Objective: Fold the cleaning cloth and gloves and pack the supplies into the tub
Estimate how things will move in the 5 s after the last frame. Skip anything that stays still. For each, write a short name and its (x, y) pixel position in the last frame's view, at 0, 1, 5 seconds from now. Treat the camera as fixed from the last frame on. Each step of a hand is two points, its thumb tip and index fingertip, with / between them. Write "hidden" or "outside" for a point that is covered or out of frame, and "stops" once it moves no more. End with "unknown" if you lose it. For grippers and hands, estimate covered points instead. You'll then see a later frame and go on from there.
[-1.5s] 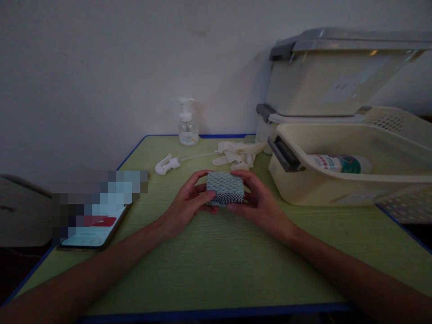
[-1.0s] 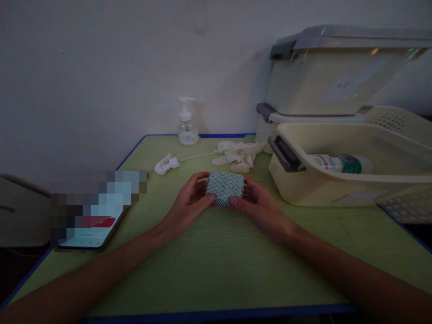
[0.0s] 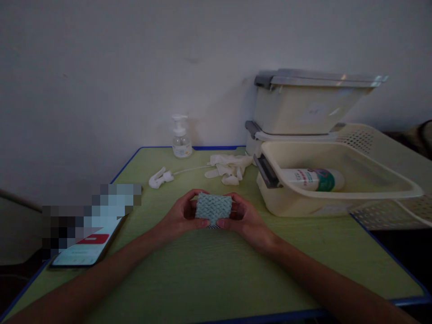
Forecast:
blue-green woven cleaning cloth: (213, 208) (315, 165) (315, 205)
left hand: (211, 223)/(207, 196) (296, 175)/(289, 160) unknown
right hand: (214, 223)/(221, 204) (323, 175)/(320, 161) (319, 204)/(299, 203)

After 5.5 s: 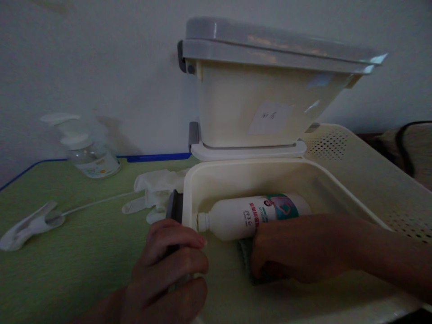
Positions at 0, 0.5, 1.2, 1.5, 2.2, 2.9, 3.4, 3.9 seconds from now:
blue-green woven cleaning cloth: (254, 265) (254, 271) (238, 258) (249, 267) stops
white disposable glove: (162, 183) (162, 183) (162, 183) (162, 183) (170, 184) (107, 133) (58, 146) (11, 314)
white disposable glove: (154, 203) (154, 203) (154, 203) (154, 203) (154, 203) (101, 205) (26, 242) (112, 176)
left hand: (197, 290)/(199, 293) outside/(203, 289) unknown
right hand: (281, 273)/(276, 289) (268, 266)/(265, 283) (265, 265)/(261, 299) (233, 225)/(229, 239) (109, 274)/(103, 280) (132, 261)/(120, 265) (138, 249)/(114, 237) outside

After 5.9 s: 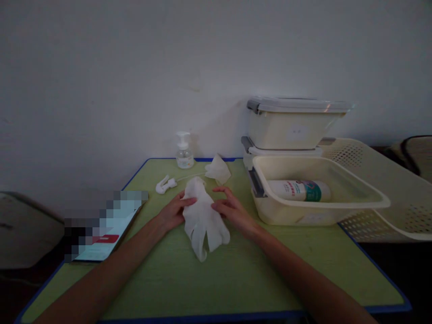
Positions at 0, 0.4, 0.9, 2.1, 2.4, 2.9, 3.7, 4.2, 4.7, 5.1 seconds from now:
white disposable glove: (203, 219) (200, 227) (208, 222) (203, 212) (202, 212) (198, 200) (192, 169) (206, 219) (210, 239) (211, 242)
right hand: (211, 205)/(212, 191) (209, 202)/(208, 197) (215, 207)/(216, 205) (224, 203)/(218, 201) (215, 235)/(213, 231) (215, 187)/(215, 191) (215, 114)/(218, 114) (229, 244)/(223, 253) (228, 293)/(225, 296) (207, 212)/(202, 207)

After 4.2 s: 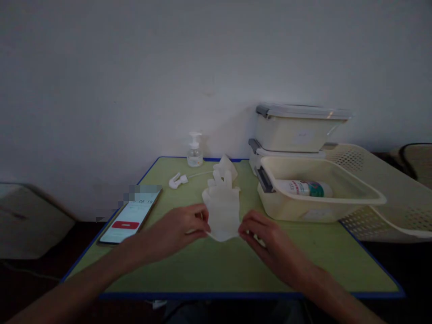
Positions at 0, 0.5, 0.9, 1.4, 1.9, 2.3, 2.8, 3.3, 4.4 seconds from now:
white disposable glove: (222, 210) (223, 229) (223, 232) stops
left hand: (207, 230)/(210, 235) (207, 283)/(211, 280) (203, 186)/(205, 189) (203, 191)/(205, 190) (203, 192)/(200, 186) (205, 194)/(204, 189) (205, 199)/(205, 193) (201, 193)/(199, 193) (205, 192)/(206, 195)
right hand: (243, 231)/(238, 238) (241, 274)/(239, 277) (219, 206)/(214, 201) (211, 221)/(208, 209) (211, 221)/(207, 208) (211, 221)/(206, 205) (212, 221)/(209, 209) (211, 220)/(208, 211) (210, 220)/(205, 210)

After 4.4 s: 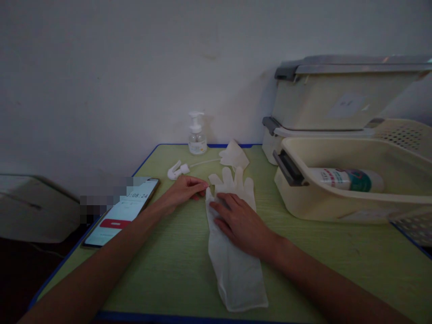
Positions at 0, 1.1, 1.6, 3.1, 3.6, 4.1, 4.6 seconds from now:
left hand: (210, 184)/(210, 188) (205, 184)/(206, 189) (206, 181)/(200, 186) (201, 177)/(203, 183) (200, 174)/(201, 181) (202, 182)/(202, 184) (198, 176)/(197, 179)

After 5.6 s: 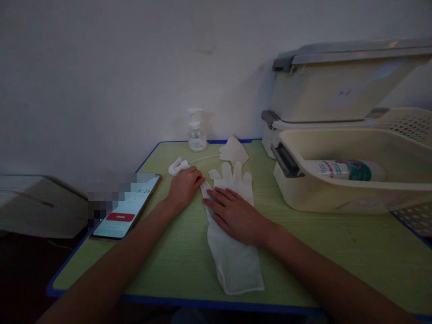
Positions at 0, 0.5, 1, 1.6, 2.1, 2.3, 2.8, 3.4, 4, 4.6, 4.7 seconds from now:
left hand: (202, 177)/(200, 181) (201, 179)/(201, 179) (202, 180)/(202, 183) (201, 180)/(202, 183) (202, 179)/(202, 183) (202, 180)/(203, 183) (201, 179)/(202, 177) (213, 171)/(212, 172) (216, 168)/(218, 161) (217, 164)/(217, 167) (217, 162)/(215, 168)
right hand: (211, 214)/(203, 203) (213, 214)/(205, 201) (206, 232)/(201, 209) (203, 257)/(193, 227) (198, 282)/(186, 236) (199, 286)/(186, 236) (209, 225)/(207, 195) (209, 230)/(205, 198) (209, 217)/(213, 189) (210, 216)/(212, 189) unknown

